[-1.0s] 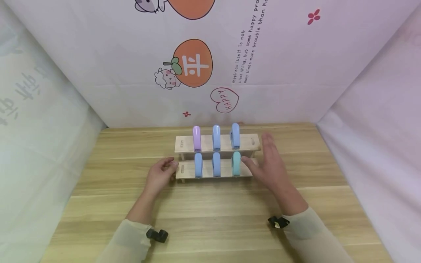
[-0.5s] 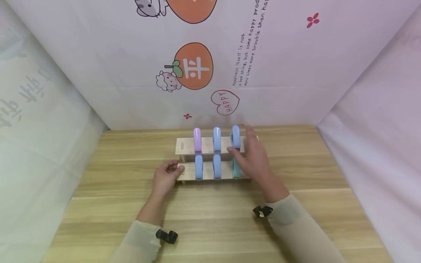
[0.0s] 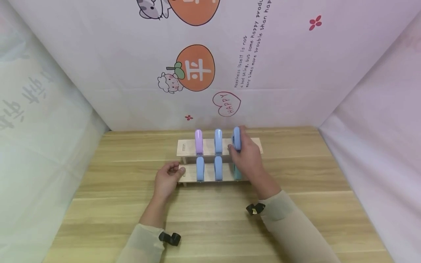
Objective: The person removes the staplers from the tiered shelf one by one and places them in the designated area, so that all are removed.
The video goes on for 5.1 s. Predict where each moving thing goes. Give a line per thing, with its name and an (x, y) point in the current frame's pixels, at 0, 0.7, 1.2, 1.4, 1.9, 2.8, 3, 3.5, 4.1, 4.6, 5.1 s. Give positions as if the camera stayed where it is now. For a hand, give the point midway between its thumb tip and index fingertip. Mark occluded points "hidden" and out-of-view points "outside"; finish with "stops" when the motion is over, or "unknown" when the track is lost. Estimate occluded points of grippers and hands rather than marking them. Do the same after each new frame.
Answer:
blue mini stapler: (237, 138) (262, 139) (281, 145) (281, 145) (275, 145) (273, 146) (273, 147) (272, 147) (272, 147) stops
right hand: (239, 135) (267, 136) (285, 142) (285, 141) (279, 142) (278, 146) (278, 146) (277, 147) (279, 144) (277, 136) (267, 133)

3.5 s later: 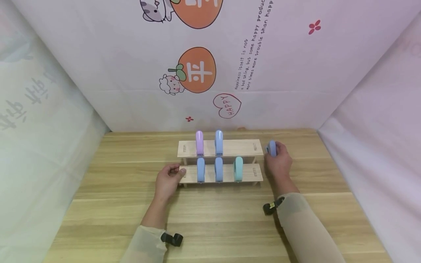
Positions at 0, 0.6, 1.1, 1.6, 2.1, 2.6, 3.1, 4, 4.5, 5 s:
right hand: (276, 148) (279, 146) (277, 138) (267, 134) (258, 135) (249, 135) (241, 136) (231, 139) (224, 140) (222, 140)

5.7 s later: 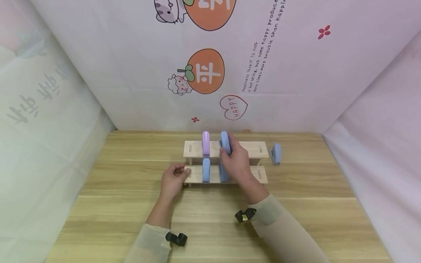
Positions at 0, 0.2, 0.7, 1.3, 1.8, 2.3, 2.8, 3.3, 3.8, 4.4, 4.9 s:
blue mini stapler: (226, 142) (226, 142) (227, 143) (229, 143) (235, 141) (243, 141) (252, 140) (257, 141) (262, 141) (268, 142) (272, 141)
right hand: (229, 140) (230, 140) (231, 140) (234, 140) (240, 139) (249, 138) (256, 137) (262, 138) (267, 139) (274, 139) (278, 140)

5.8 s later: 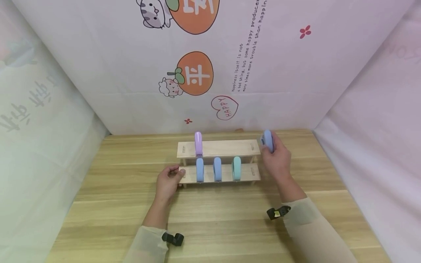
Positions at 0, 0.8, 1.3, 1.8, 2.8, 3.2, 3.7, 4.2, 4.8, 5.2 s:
blue mini stapler: (268, 141) (277, 144) (281, 144) (284, 145) (285, 148) (284, 148) (282, 148) stops
right hand: (273, 139) (282, 142) (286, 142) (288, 143) (290, 147) (288, 147) (287, 148) (286, 148) (288, 148) (290, 148)

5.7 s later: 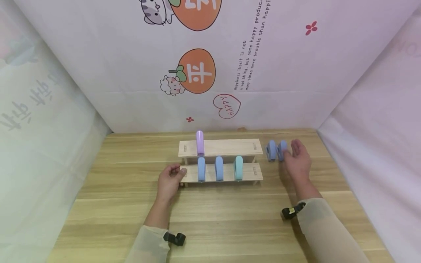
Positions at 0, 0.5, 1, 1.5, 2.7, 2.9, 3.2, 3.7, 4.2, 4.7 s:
right hand: (296, 144) (290, 139) (278, 135) (266, 136) (245, 135) (242, 135) (238, 135) (228, 137) (221, 139) (214, 139)

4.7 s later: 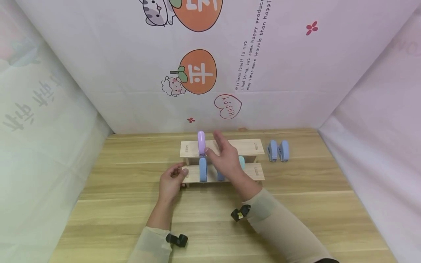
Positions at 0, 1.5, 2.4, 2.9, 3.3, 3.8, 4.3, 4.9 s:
purple mini stapler: (201, 143) (201, 142) (200, 142) (202, 142) (207, 139) (214, 138) (221, 139) (228, 138)
right hand: (215, 139) (203, 140) (204, 139) (206, 139) (210, 137) (218, 136) (225, 136) (233, 135)

